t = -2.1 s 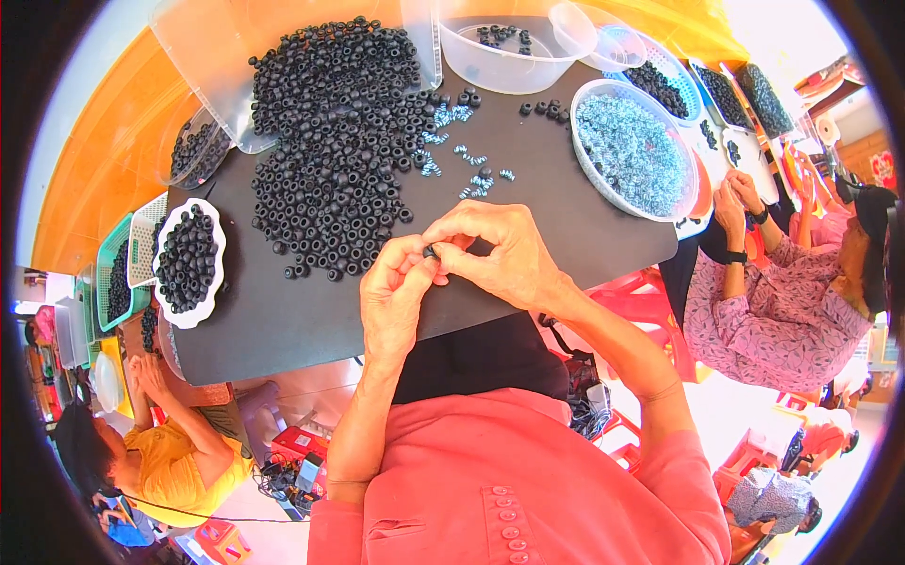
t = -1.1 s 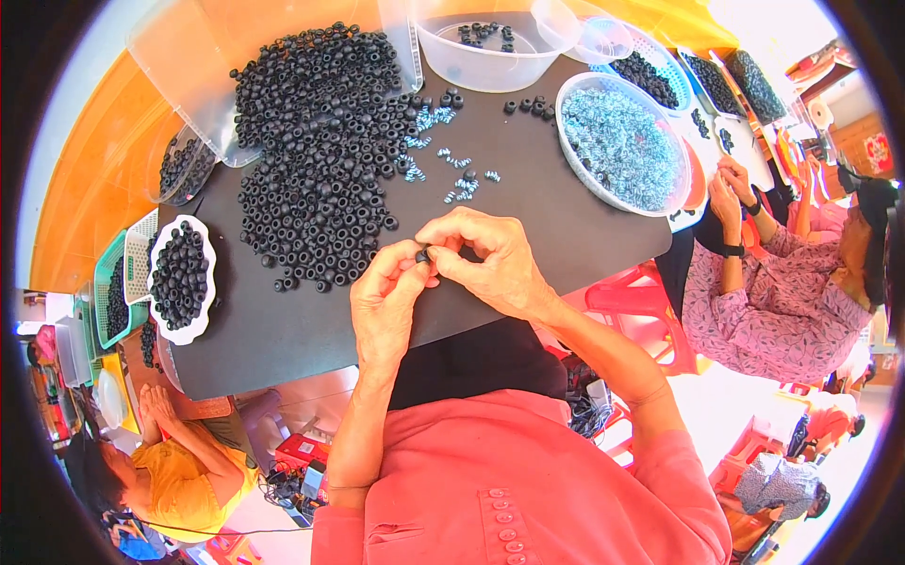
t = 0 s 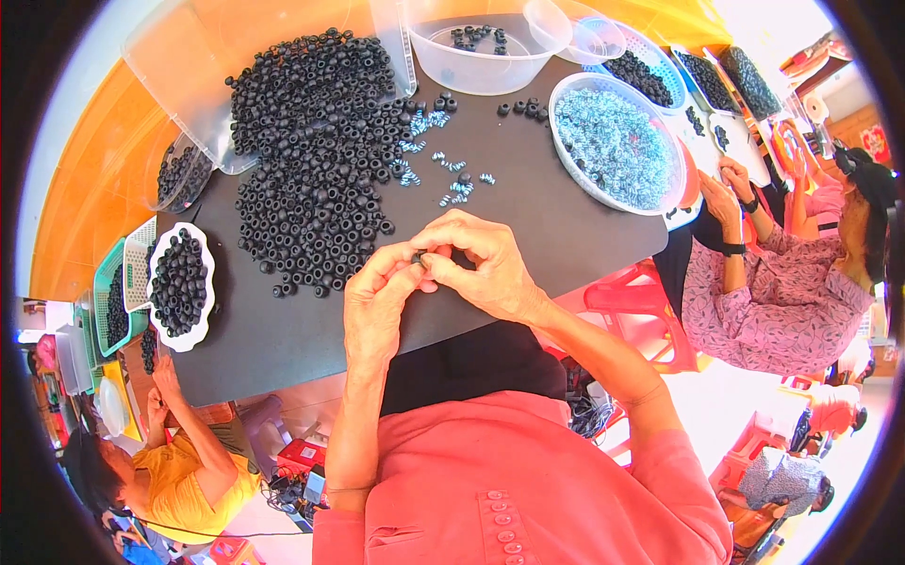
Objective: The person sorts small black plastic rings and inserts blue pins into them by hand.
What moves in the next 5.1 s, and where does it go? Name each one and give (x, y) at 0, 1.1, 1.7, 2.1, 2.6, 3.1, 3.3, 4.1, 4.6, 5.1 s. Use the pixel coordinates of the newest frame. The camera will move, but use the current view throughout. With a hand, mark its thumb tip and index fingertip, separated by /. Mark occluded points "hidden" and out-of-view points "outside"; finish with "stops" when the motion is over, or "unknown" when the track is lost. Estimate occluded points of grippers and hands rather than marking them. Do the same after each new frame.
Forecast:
small black plastic ring: hidden hidden hidden (425, 192) (424, 204) (412, 226) (414, 246) (410, 262) (415, 271) (408, 265)
left hand: (420, 269)/(425, 249) (397, 267)/(411, 259) (404, 280)/(410, 269) (409, 282)/(415, 272) (405, 282)/(413, 272) (393, 262)/(402, 251) (403, 253)/(406, 237) (409, 274)/(409, 254) (415, 279)/(416, 264) (408, 272)/(411, 258)
right hand: (432, 265)/(418, 248) (417, 271)/(413, 245) (448, 76)/(455, 67) (419, 164)/(416, 156) (434, 209)/(424, 200) (427, 236)/(418, 219) (423, 258)/(413, 238) (427, 213)/(419, 204) (414, 172)/(412, 169) (418, 196)/(413, 190)

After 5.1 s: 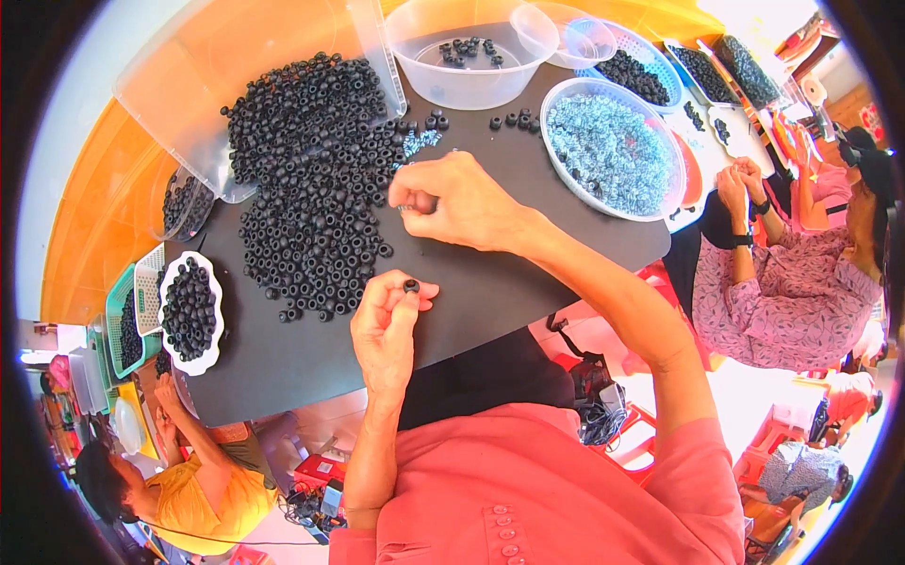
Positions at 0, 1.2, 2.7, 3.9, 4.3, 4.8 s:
small black plastic ring: (412, 285) (440, 268) (418, 297) (430, 284) (438, 283) (439, 280)
left hand: (412, 292)/(414, 277) (432, 275)/(434, 258) (418, 305)/(418, 292) (422, 291)/(427, 275) (435, 291)/(437, 273) (433, 287)/(437, 274)
right hand: (419, 216)/(413, 210) (452, 262)/(442, 256) (391, 225)/(383, 219) (448, 274)/(436, 273) (453, 278)/(440, 274) (455, 295)/(434, 272)

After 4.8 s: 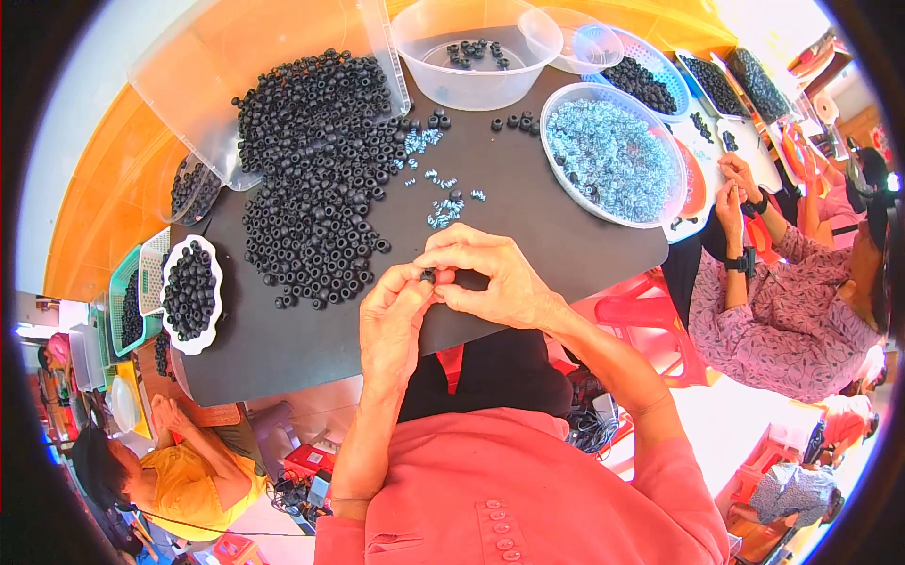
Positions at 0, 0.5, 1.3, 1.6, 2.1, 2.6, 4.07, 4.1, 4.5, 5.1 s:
small black plastic ring: (455, 194) (455, 194) (455, 194) (455, 194) (425, 251) (418, 276) (405, 301) (404, 301) (387, 300) (388, 293)
left hand: (422, 282)/(426, 270) (425, 282)/(435, 271) (416, 295)/(421, 281) (419, 297)/(422, 280) (420, 283)/(412, 255) (423, 288)/(413, 265) (407, 309)/(406, 295) (406, 308)/(405, 294) (389, 310)/(388, 294) (390, 300)/(390, 285)
right hand: (443, 291)/(422, 267) (442, 289)/(429, 269) (477, 69)/(487, 47) (463, 188)/(448, 182) (435, 249)/(424, 242) (419, 266)/(423, 291) (397, 255)/(395, 243) (396, 253)/(392, 242) (382, 270)/(374, 261) (405, 212)/(396, 204)

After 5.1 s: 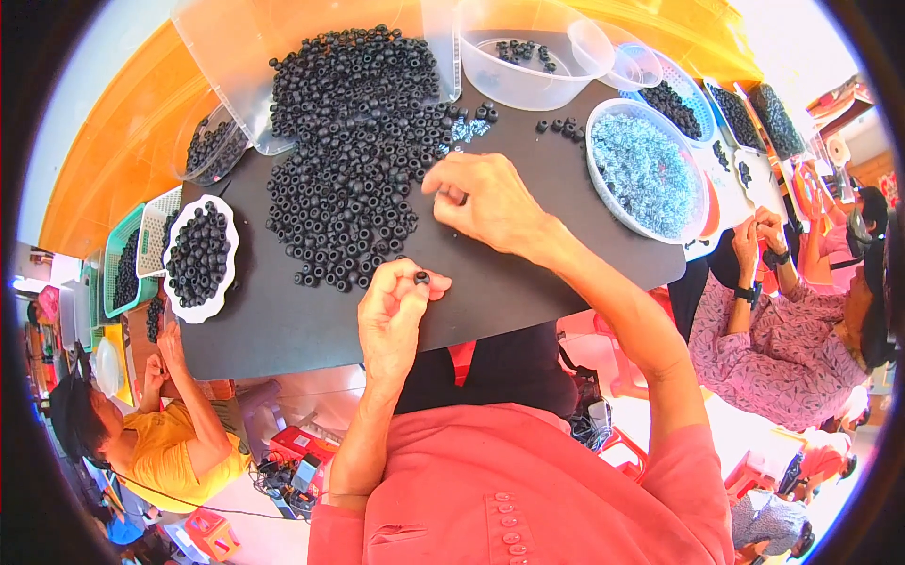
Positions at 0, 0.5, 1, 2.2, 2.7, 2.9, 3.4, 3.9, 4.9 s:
left hand: (421, 286)/(424, 270) (427, 287)/(423, 275) (426, 290)/(424, 278) (423, 281)/(423, 266) (426, 284)/(425, 268) (427, 284)/(425, 270) (430, 285)/(426, 268) (427, 282)/(431, 266) (390, 289)/(409, 281)
right hand: (446, 198)/(438, 189) (438, 275)/(430, 269) (428, 258)/(421, 251) (445, 227)/(434, 218) (445, 273)/(429, 266) (445, 272)/(429, 264) (441, 275)/(422, 262) (446, 293)/(425, 265) (493, 141)/(496, 119)

